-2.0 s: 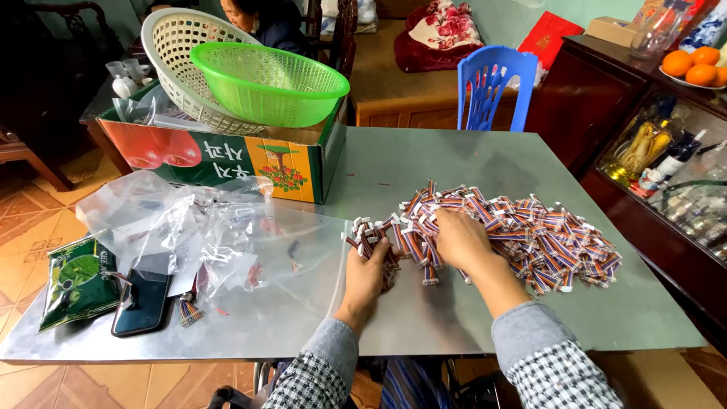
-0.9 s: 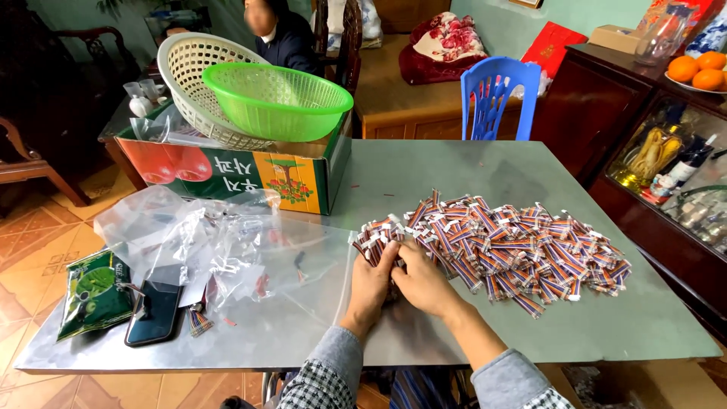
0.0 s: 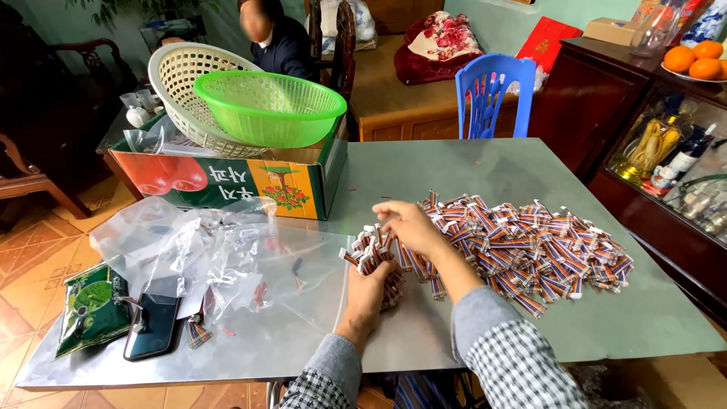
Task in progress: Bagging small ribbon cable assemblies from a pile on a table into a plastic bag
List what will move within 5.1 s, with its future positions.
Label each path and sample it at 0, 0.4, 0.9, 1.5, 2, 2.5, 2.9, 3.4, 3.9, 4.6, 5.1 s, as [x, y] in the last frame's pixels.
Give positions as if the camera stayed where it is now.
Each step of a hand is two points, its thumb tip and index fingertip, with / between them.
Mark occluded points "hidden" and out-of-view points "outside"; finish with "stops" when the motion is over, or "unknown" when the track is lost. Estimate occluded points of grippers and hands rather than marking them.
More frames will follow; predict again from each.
bundle of ribbon cables: [374, 259] [369, 262] [351, 268] [351, 263] [361, 259] [374, 257] [377, 262] [378, 262] [378, 261] [381, 255] [374, 252]
left hand: [404, 264]/[402, 264] [404, 260]/[391, 260] [371, 261]/[371, 265] [371, 258]/[374, 261] [388, 249]/[385, 263] [405, 248]/[398, 249] [402, 262]/[405, 253] [405, 264]/[406, 254] [403, 263]/[406, 254] [407, 245]/[405, 251] [395, 234]/[395, 246]
right hand: [389, 222]/[376, 211] [371, 210]/[362, 215] [367, 260]/[365, 246] [373, 249]/[405, 247] [415, 239]/[416, 231] [391, 271]/[387, 261] [430, 260]/[464, 218] [428, 259]/[451, 234] [444, 233]/[451, 228] [422, 241]/[425, 230] [397, 269]/[393, 250]

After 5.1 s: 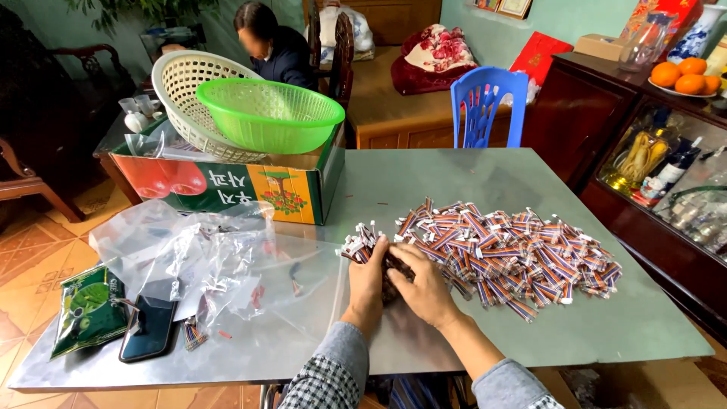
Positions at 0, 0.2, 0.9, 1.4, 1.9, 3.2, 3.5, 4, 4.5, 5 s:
bundle of ribbon cables: [369, 253] [369, 255] [378, 265] [404, 274] [414, 281] [419, 297] [390, 321] [424, 307] [381, 294] [369, 303]
clear zip plastic bag: [278, 281] [278, 281] [278, 281] [278, 281] [278, 281] [296, 276] [340, 285] [400, 269] [415, 330] [414, 330]
left hand: [390, 236]/[390, 248] [399, 244]/[393, 247] [415, 271]/[398, 250] [418, 282]/[401, 276] [417, 285]/[410, 283] [319, 279]/[325, 283] [353, 313]/[367, 288] [389, 355]/[403, 341] unknown
right hand: [391, 270]/[388, 252] [401, 274]/[389, 261] [430, 282]/[411, 277] [388, 295]/[391, 232] [389, 300]/[401, 265] [392, 313]/[383, 255] [380, 346]/[378, 331] [408, 292]/[403, 291] [379, 265]/[382, 279] [371, 275]/[368, 278]

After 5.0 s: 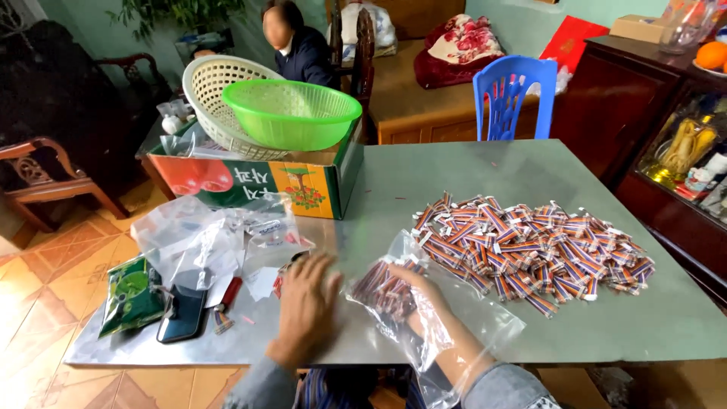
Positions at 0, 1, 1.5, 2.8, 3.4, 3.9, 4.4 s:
bundle of ribbon cables: [386, 292] [345, 261] [335, 250] [327, 255] stops
clear zip plastic bag: [429, 318] [362, 288] [365, 257] [348, 240] stops
bundle of ribbon cables: hidden hidden hidden hidden [415, 247] [406, 249] [412, 263]
left hand: [340, 271]/[332, 253] [362, 274]/[329, 247] [352, 260]/[324, 232] [415, 239]/[414, 244] [406, 225]/[418, 235] [405, 233]/[410, 246] [410, 234]/[412, 241]
right hand: [387, 263]/[384, 267] [378, 279]/[369, 277] [450, 267]/[451, 239] [455, 244]/[450, 234] [437, 250]/[431, 235] [403, 256]/[404, 229] [458, 272]/[478, 259]

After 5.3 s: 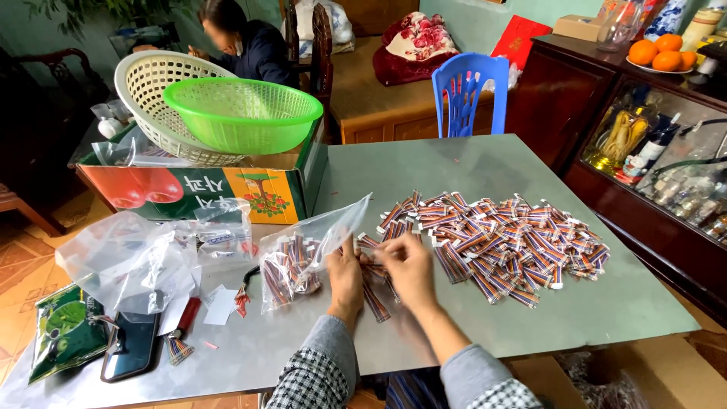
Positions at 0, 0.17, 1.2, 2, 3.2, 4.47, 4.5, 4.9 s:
left hand: [357, 232]/[364, 256] [364, 240]/[366, 260] [344, 239]/[348, 247] [349, 232]/[354, 243] [373, 240]/[370, 241] [379, 230]/[369, 236] [374, 229]/[365, 236] [360, 236]/[374, 241]
right hand: [379, 251]/[386, 253] [364, 260]/[365, 257] [385, 266]/[377, 252] [366, 266]/[366, 260] [374, 239]/[406, 219] [366, 253]/[358, 237] [368, 255]/[361, 233] [412, 285]/[418, 253]

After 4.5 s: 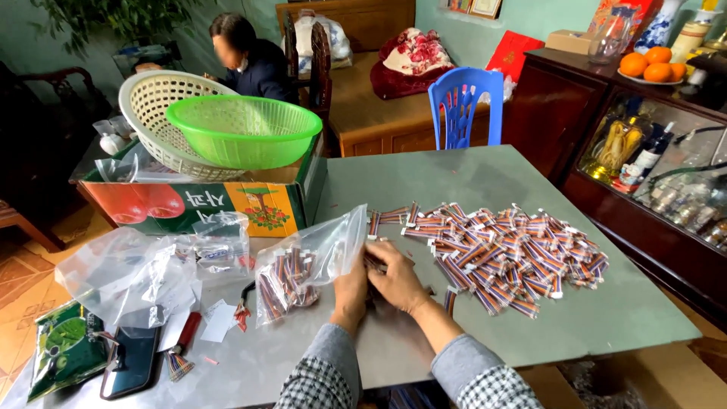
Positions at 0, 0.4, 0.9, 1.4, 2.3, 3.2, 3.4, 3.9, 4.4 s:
bundle of ribbon cables: [373, 273] [370, 268] [357, 272] [354, 271] [354, 269] [359, 270] stops
left hand: [373, 242]/[365, 250] [359, 250]/[373, 254] [355, 249]/[362, 266] [352, 246]/[365, 268] [355, 247]/[369, 271] [355, 246]/[358, 247] [355, 246]/[359, 249] [357, 245]/[362, 254] [358, 248]/[372, 268]
right hand: [367, 269]/[360, 247] [412, 299]/[417, 266] [405, 306]/[403, 284] [418, 253]/[413, 248] [381, 212]/[402, 209] [394, 193]/[392, 197] [414, 213]/[409, 205] [416, 235]/[420, 227] [414, 197]/[420, 191]

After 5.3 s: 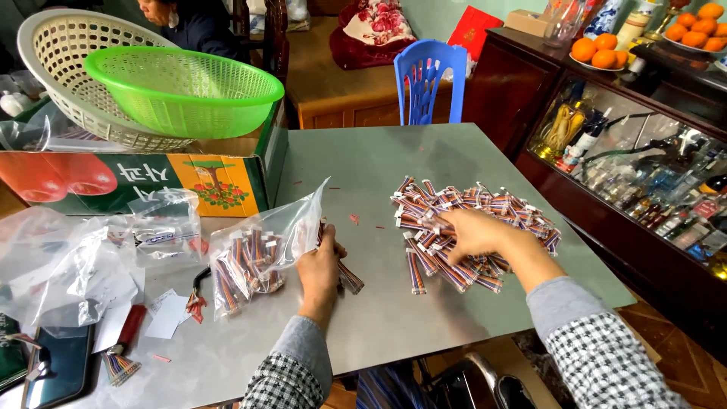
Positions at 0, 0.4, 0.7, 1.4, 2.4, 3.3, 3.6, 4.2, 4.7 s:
bundle of ribbon cables: [336, 259] [337, 257] [337, 258] [337, 258] [339, 265] [383, 237] [379, 230] [390, 235] [388, 238]
left hand: [334, 228]/[346, 252] [335, 227]/[347, 252] [334, 227]/[346, 250] [334, 228]/[346, 250] [339, 224]/[344, 246] [369, 222]/[366, 217] [364, 222]/[355, 216] [373, 213]/[370, 195] [368, 214]/[373, 207]
right hand: [448, 255]/[440, 228] [431, 228]/[436, 220] [432, 265]/[449, 245] [407, 254]/[424, 219] [392, 205]/[393, 198] [379, 238]/[382, 222] [383, 235]/[381, 218] [364, 249]/[373, 223] [363, 253]/[375, 227]

